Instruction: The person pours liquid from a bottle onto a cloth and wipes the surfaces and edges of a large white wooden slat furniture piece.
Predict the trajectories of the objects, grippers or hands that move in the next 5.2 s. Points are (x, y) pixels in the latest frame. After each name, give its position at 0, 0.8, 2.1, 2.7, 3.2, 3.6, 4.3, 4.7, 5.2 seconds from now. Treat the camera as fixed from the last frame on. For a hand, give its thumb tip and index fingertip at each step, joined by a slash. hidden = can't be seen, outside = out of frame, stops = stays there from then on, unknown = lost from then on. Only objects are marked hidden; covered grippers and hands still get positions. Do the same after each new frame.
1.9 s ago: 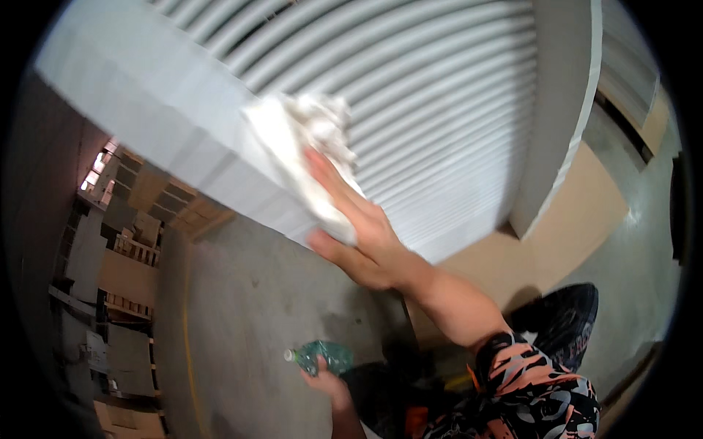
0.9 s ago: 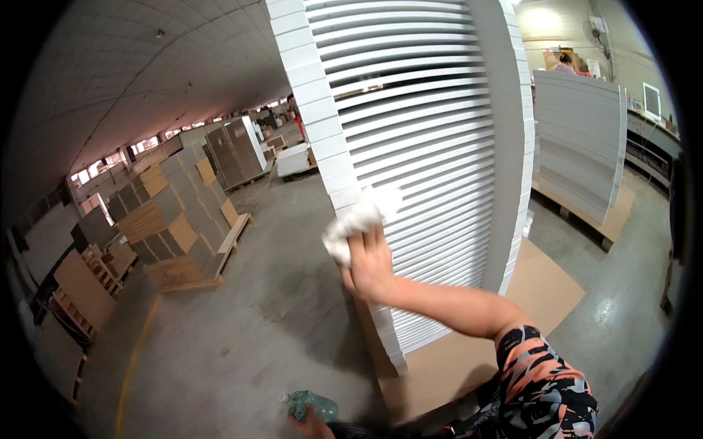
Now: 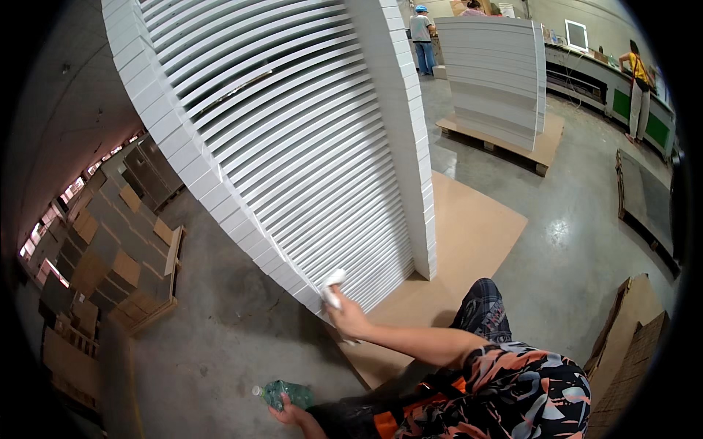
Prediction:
white cloth: (333, 285) (375, 336) (423, 182) (376, 53) (353, 4) outside outside (394, 38) outside
green plastic bottle: (285, 395) (290, 344) (342, 371) hidden hidden hidden hidden hidden hidden
left hand: (285, 392)/(272, 394) (286, 358)/(287, 334) (342, 370)/(328, 363) (329, 395)/(320, 388) stops
right hand: (327, 306)/(329, 297) (388, 323)/(365, 321) (436, 170)/(414, 162) (385, 71)/(367, 52) (376, 40)/(365, 21) (371, 12)/outside outside (381, 68)/(388, 34) outside

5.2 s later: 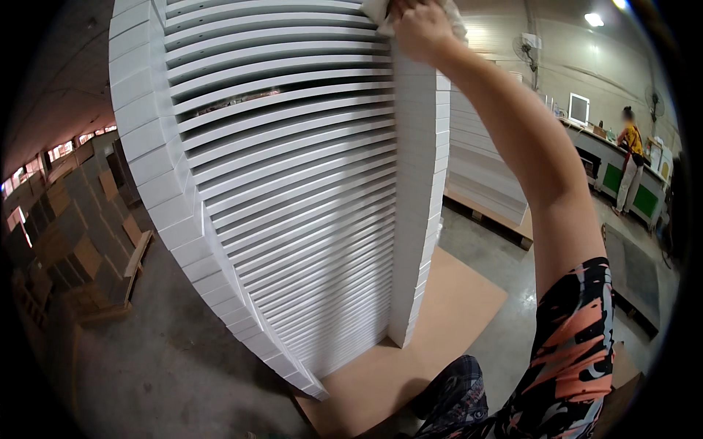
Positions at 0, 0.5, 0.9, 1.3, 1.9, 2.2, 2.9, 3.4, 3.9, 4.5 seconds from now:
white cloth: (409, 11) (399, 11) (406, 6) (429, 237) (415, 367) (393, 361) (547, 227) (533, 212) (541, 176) (527, 157)
green plastic bottle: hidden hidden hidden outside (338, 436) (361, 419) (524, 304) (453, 237) (395, 110) (427, 148)
left hand: outside outside outside outside outside/(325, 433) (354, 432)/(341, 419) (533, 304)/(497, 287) (421, 267)/(429, 214) (391, 115)/(411, 97) (381, 155)/(392, 132)
right hand: (405, 37)/(401, 8) (404, 49)/(402, 32) (406, 45)/(403, 26) (438, 267)/(435, 259) (434, 355)/(413, 351) (413, 362)/(394, 349) (573, 239)/(532, 231) (555, 213)/(509, 211) (565, 165)/(515, 163) (555, 141)/(502, 150)

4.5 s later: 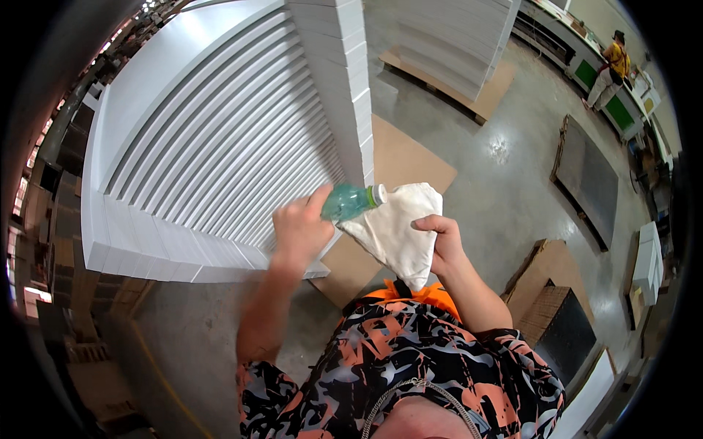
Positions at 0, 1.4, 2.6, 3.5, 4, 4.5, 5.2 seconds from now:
white cloth: (398, 228) (341, 76) (333, 66) (396, 247) (393, 236) (395, 233) (391, 22)
green plastic bottle: (343, 203) (325, 285) (327, 296) (326, 252) (311, 218) (311, 206) (332, 284)
left hand: (317, 216)/(320, 197) (330, 283)/(314, 270) (332, 295)/(315, 280) (315, 260)/(321, 240) (319, 220)/(325, 206) (320, 207)/(327, 193) (337, 281)/(319, 265)
right hand: (418, 226)/(391, 204) (358, 117)/(338, 91) (338, 105)/(325, 79) (404, 265)/(392, 231) (396, 250)/(384, 215) (405, 243)/(389, 208) (360, 80)/(365, 36)

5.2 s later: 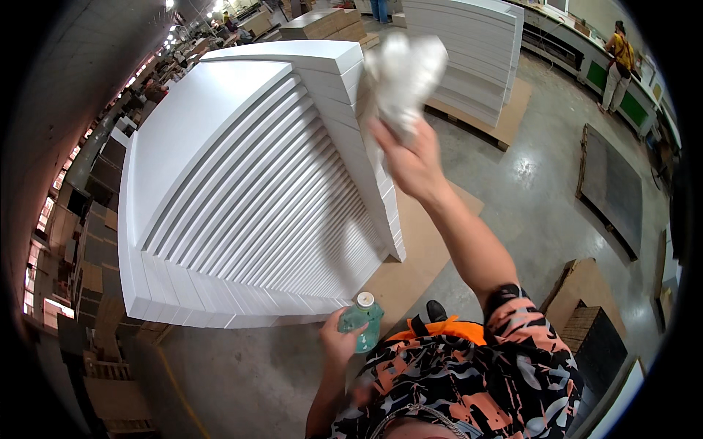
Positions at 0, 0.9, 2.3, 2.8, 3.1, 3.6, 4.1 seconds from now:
white cloth: (402, 79) (376, 146) (351, 111) (367, 262) (375, 275) (382, 290) (396, 279)
green plastic bottle: (360, 325) (356, 324) (346, 346) (348, 351) (363, 350) (384, 337) (415, 316)
left hand: (365, 323)/(349, 307) (361, 323)/(337, 315) (352, 344)/(327, 336) (341, 350)/(329, 337) (343, 337)/(359, 320) (367, 338)/(375, 314) (415, 320)/(406, 295)
right hand: (378, 142)/(380, 95) (372, 173)/(356, 152) (358, 149)/(341, 124) (381, 243)/(378, 241) (394, 272)/(376, 257) (400, 298)/(405, 273) (412, 327)/(414, 297)

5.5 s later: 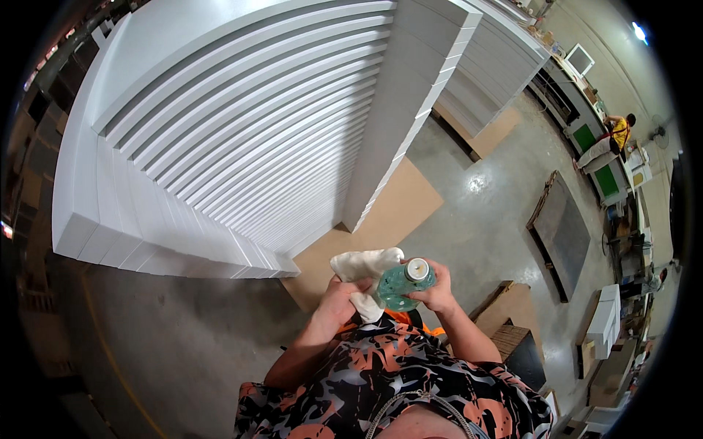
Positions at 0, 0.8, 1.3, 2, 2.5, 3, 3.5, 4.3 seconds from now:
white cloth: (365, 274) (397, 256) (417, 259) (422, 254) (373, 148) (371, 77) (400, 115) (388, 124)
green plastic bottle: (404, 285) (462, 259) (478, 234) (498, 223) (470, 269) (479, 283) (470, 275) (471, 278)
left hand: (367, 280)/(366, 262) (395, 259)/(401, 241) (398, 240)/(419, 229) (401, 233)/(423, 224) (376, 160)/(369, 130) (399, 105)/(395, 87) (420, 125)/(414, 112) (411, 142)/(401, 132)
right hand: (402, 296)/(404, 264) (475, 266)/(470, 240) (484, 239)/(472, 219) (498, 227)/(488, 205) (470, 272)/(479, 253) (477, 286)/(486, 271) (471, 278)/(476, 263) (469, 280)/(476, 266)

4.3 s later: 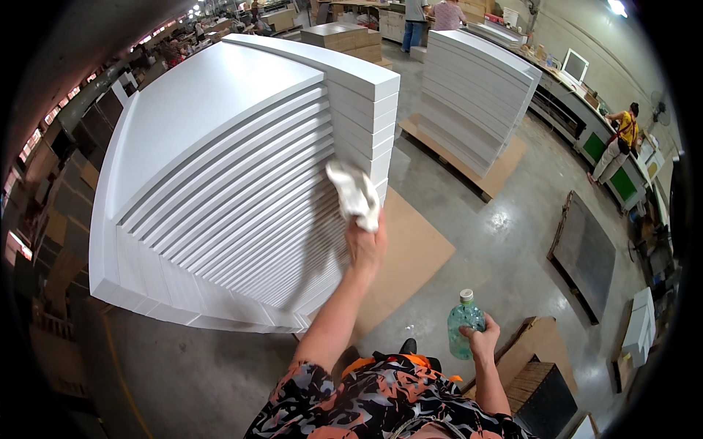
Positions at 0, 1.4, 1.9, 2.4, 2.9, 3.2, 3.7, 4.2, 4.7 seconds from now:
white cloth: (355, 194) (405, 304) (405, 307) (407, 304) (400, 306) (339, 251) (347, 197) (354, 215) (357, 211)
green plastic bottle: (466, 327) (464, 279) (478, 274) (482, 268) (461, 269) (457, 316) (481, 329) (473, 317) (472, 323)
left hand: (378, 209)/(370, 199) (381, 280)/(407, 273) (379, 280)/(406, 271) (380, 279)/(407, 269) (369, 280)/(396, 269) (318, 251)/(327, 228) (367, 209)/(364, 198) (378, 222)/(374, 209) (385, 217)/(384, 211)
right hand: (464, 329)/(471, 314) (470, 282)/(457, 264) (478, 278)/(468, 259) (480, 273)/(471, 255) (471, 276)/(459, 256) (457, 322)/(465, 301) (478, 332)/(485, 319) (471, 320)/(476, 307) (469, 325)/(476, 313)

